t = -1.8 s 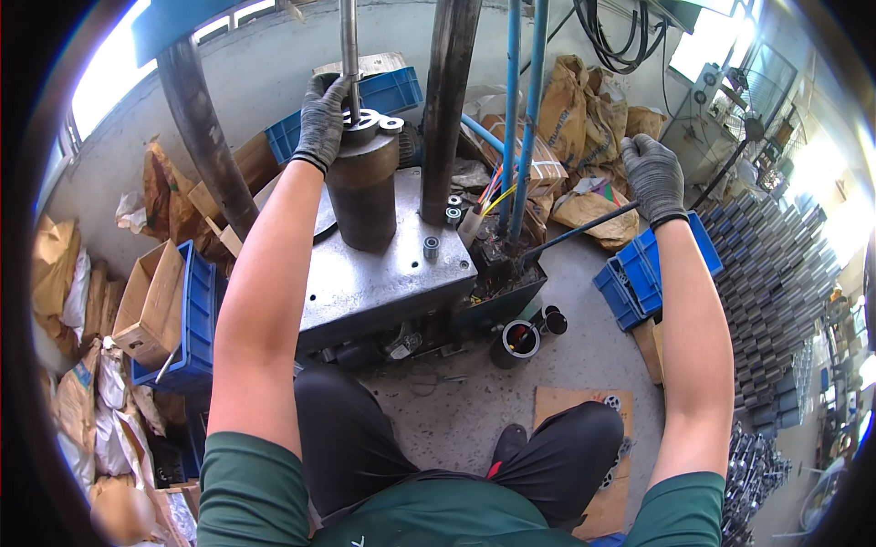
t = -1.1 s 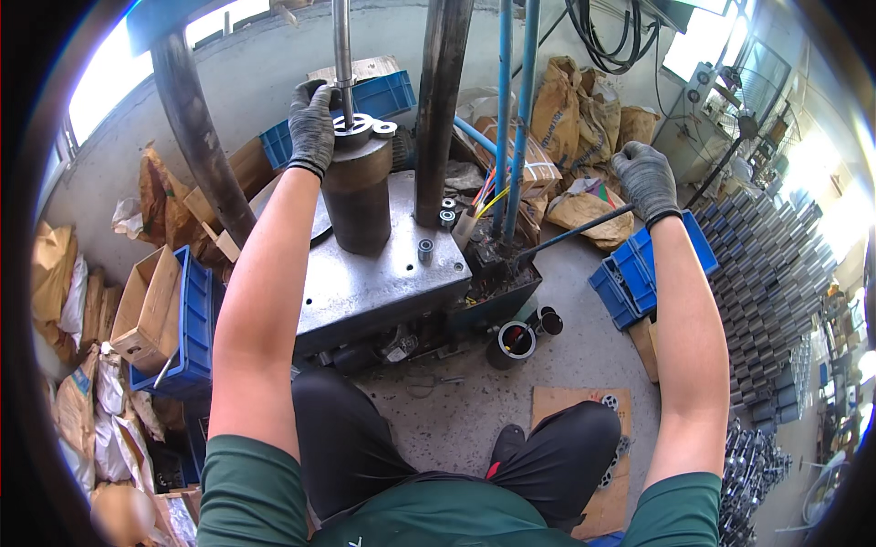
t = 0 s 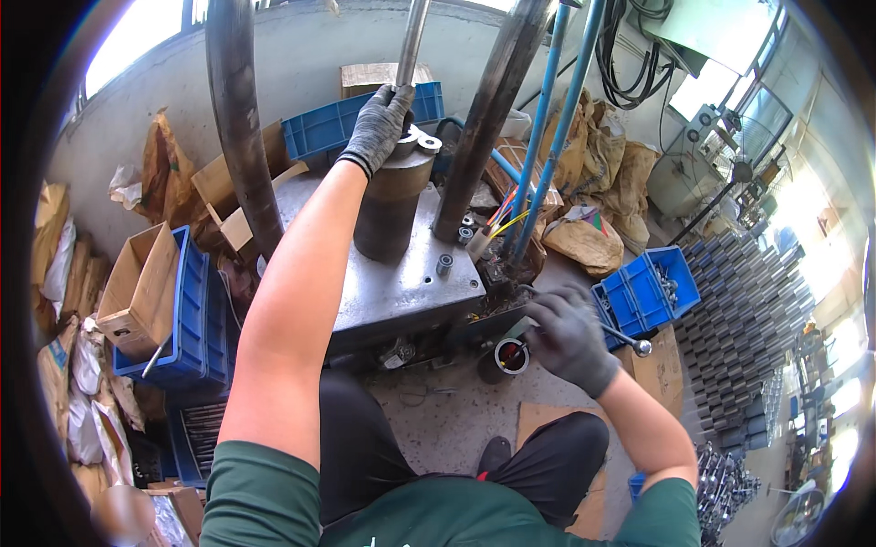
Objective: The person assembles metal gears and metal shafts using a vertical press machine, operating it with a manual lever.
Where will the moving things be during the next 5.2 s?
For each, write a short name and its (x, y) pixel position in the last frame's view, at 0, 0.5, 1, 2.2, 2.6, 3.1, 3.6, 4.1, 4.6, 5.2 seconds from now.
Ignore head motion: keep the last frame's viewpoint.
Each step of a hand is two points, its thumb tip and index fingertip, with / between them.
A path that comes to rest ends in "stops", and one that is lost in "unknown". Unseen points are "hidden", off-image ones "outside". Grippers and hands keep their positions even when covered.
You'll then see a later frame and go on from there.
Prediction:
blue press lever with ball knob: (600, 325) (600, 325) (600, 325) (600, 325) (600, 325) (583, 315) (577, 257) (572, 255) (578, 310) (568, 330)
steel shaft with fitted gear: (401, 112) (403, 114) (404, 115) (386, 107) (419, 92) (416, 97) (410, 94) (418, 90) stops
shiny steel sleeve tube: (412, 41) (420, 44) (421, 42) (294, 67) (388, 6) (379, 5) (381, 1) outside stops
small steel bearing: (446, 260) (450, 258) (460, 206) (420, 132) (427, 146) (421, 144) (418, 143) stops
left hand: (414, 88)/(412, 100) (419, 102)/(417, 102) (419, 102)/(417, 102) (369, 87)/(376, 85) (417, 60)/(415, 70) (418, 59)/(415, 70) (413, 58)/(410, 71) (444, 52)/(437, 63) stops
right hand: (534, 328)/(532, 308) (447, 269)/(450, 260) (456, 217)/(460, 208) (415, 145)/(427, 122) (443, 165)/(446, 154) (616, 332)/(624, 331) (607, 183)/(626, 167) (617, 197)/(618, 197) (622, 326)/(614, 311) (599, 381)/(588, 371)

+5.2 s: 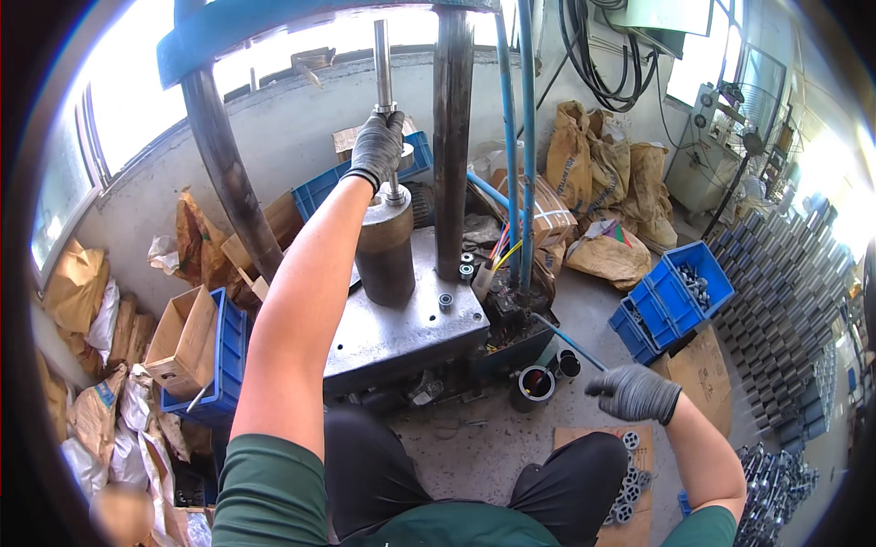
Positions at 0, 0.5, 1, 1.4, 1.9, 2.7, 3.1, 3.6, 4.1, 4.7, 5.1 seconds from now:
blue press lever with ball knob: (579, 350) (577, 343) (579, 350) (580, 347) (592, 288) (584, 326) (580, 357) (580, 328) (592, 293) (595, 292) (579, 347)
right hand: (604, 398)/(592, 389) (604, 391)/(594, 381) (605, 405)/(600, 399) (605, 396)/(600, 391) (621, 219)/(623, 207) (626, 341)/(609, 319) (604, 417)/(601, 412) (606, 329)/(602, 317) (628, 224)/(629, 208) (623, 225)/(623, 213) (605, 397)/(596, 389)

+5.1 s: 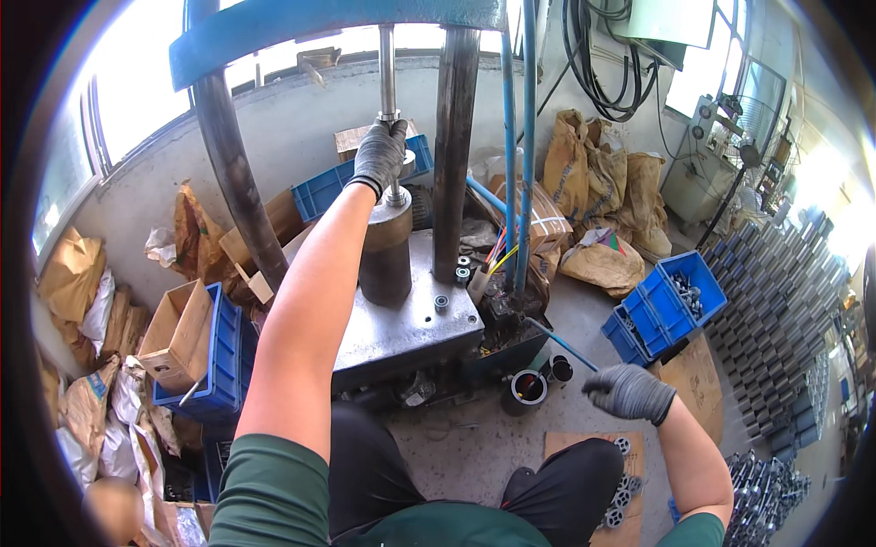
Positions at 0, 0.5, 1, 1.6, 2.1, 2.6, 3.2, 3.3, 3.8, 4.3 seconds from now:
blue press lever with ball knob: (571, 350) (574, 350) (578, 295) (586, 298) (589, 332) stops
steel shaft with fitted gear: (391, 160) (392, 157) (388, 158) (391, 214) (413, 340) (448, 379) (591, 401) (624, 411) (702, 536) hidden
shiny steel sleeve tube: (387, 68) (386, 68) (383, 67) (296, 214) (365, 304) stops
small steel bearing: (396, 202) (396, 199) (392, 199) (423, 289) (451, 365) (491, 412) hidden hidden hidden hidden
left hand: (403, 122)/(398, 130) (403, 121)/(402, 130) (400, 120)/(397, 129) (385, 205)/(392, 200) (394, 312)/(412, 318) (441, 361)/(449, 364) (485, 399)/(494, 404) (486, 399)/(496, 404) (492, 430)/(493, 433) (513, 418)/(515, 427)
right hand: (596, 399)/(587, 392) (606, 404)/(598, 402) (610, 235)/(612, 237) (617, 242)/(621, 245) (631, 330)/(638, 316) (498, 398)/(479, 414) (589, 403)/(594, 397) (625, 408)/(628, 404) (725, 525)/(733, 519) unknown

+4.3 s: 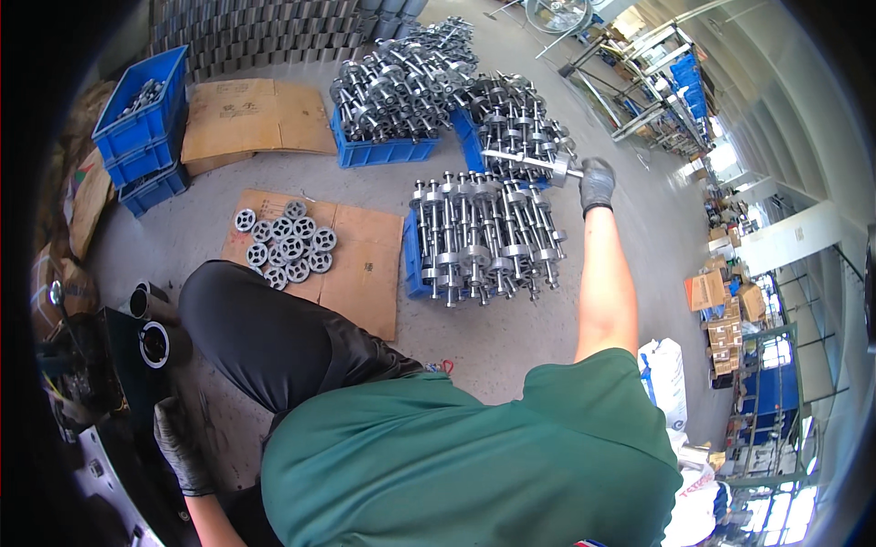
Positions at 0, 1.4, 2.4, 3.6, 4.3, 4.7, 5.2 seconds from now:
steel shaft with fitted gear: (537, 163) (450, 202) (444, 226) hidden hidden hidden hidden
left hand: (160, 411)/(172, 401) (177, 433)/(184, 431) (193, 438)/(196, 434) outside outside outside outside
right hand: (583, 164)/(582, 167) (441, 181)/(439, 176) (423, 203)/(429, 182) (130, 299)/(127, 326) (168, 305)/(167, 306) (169, 286)/(171, 287) (149, 288)/(151, 289)

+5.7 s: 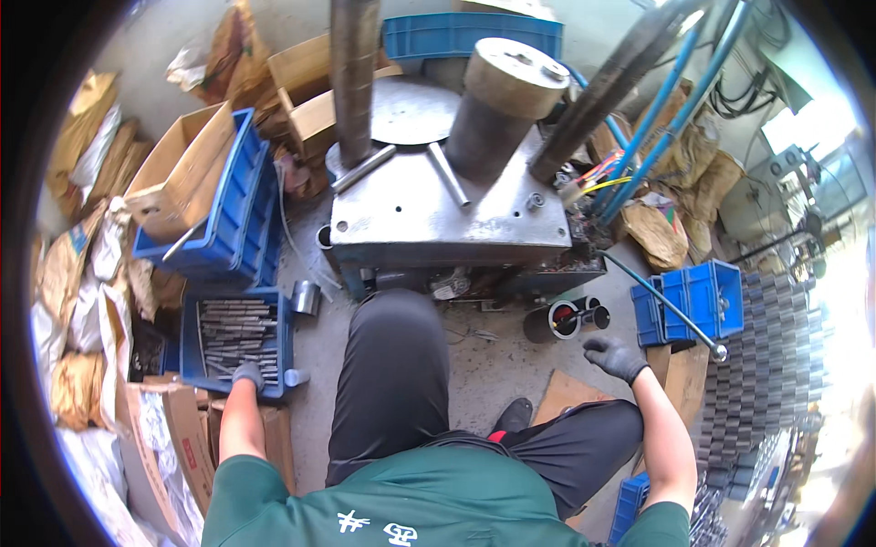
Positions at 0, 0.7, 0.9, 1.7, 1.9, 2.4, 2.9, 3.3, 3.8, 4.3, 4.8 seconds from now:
stepped steel shaft: (235, 373) (196, 340) (185, 328) (576, 241) (547, 226) (560, 254) (574, 295) (579, 290) (603, 322) (599, 455) (585, 498)
small steel bearing: (537, 200) (531, 201) (553, 196) (568, 233) (572, 242) (582, 268) (625, 270) (582, 286) (615, 317) hidden hidden
left hand: (256, 379)/(255, 372) (208, 364)/(208, 352) (192, 332)/(191, 328) (597, 198)/(580, 144) (566, 271)/(557, 243) (559, 276)/(559, 277) (559, 314)/(555, 314) (557, 310)/(555, 308) (538, 271)/(543, 258) (496, 225)/(498, 209) (494, 224)/(493, 206)
right hand: (589, 355)/(586, 346) (526, 207)/(534, 203) (543, 202)/(550, 198) (574, 268)/(570, 275) (574, 268)/(566, 272) (582, 274)/(581, 259) (634, 275)/(628, 259) (594, 286)/(587, 267) (606, 311)/(599, 309) (616, 450)/(609, 450) (599, 501)/(592, 502)

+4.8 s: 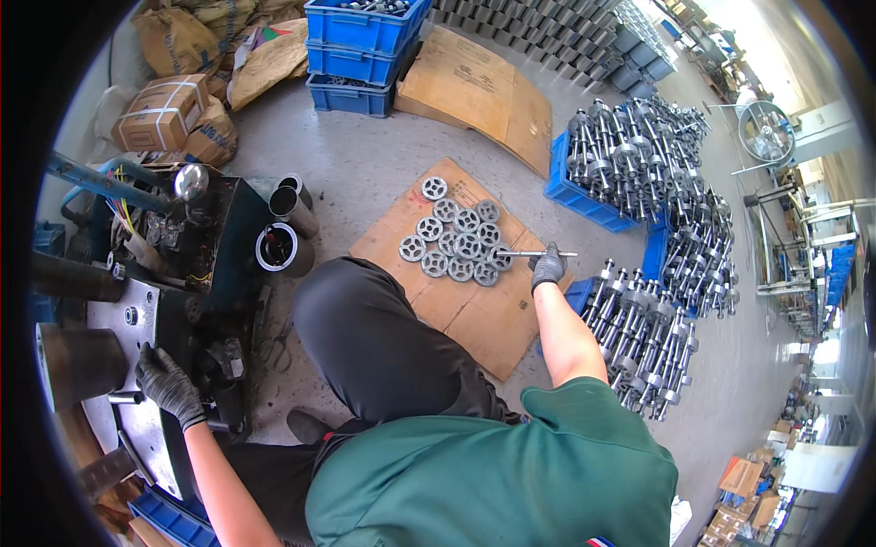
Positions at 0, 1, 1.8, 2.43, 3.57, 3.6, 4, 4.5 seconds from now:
stepped steel shaft: (538, 254) (506, 257) (498, 266) (476, 237) (180, 383) (180, 382) (176, 379) (128, 418)
small steel bearing: hidden hidden hidden hidden (165, 386) (165, 386) (153, 387) (105, 423)
round metal gear with holes: hidden hidden (471, 292) (467, 215) (229, 371) (228, 370) (209, 366) (161, 404)
left hand: (156, 350)/(144, 346) (157, 357)/(142, 350) (148, 378)/(132, 368) (225, 366)/(212, 352) (197, 367)/(206, 363) (196, 367)/(204, 363) (176, 366)/(185, 360) (135, 400)/(129, 396)
right hand: (552, 242)/(549, 248) (497, 249)/(511, 251) (472, 285)/(477, 288) (478, 257)/(482, 248) (269, 326)/(257, 311) (270, 325)/(258, 311) (277, 320)/(268, 305) (269, 321)/(261, 314)

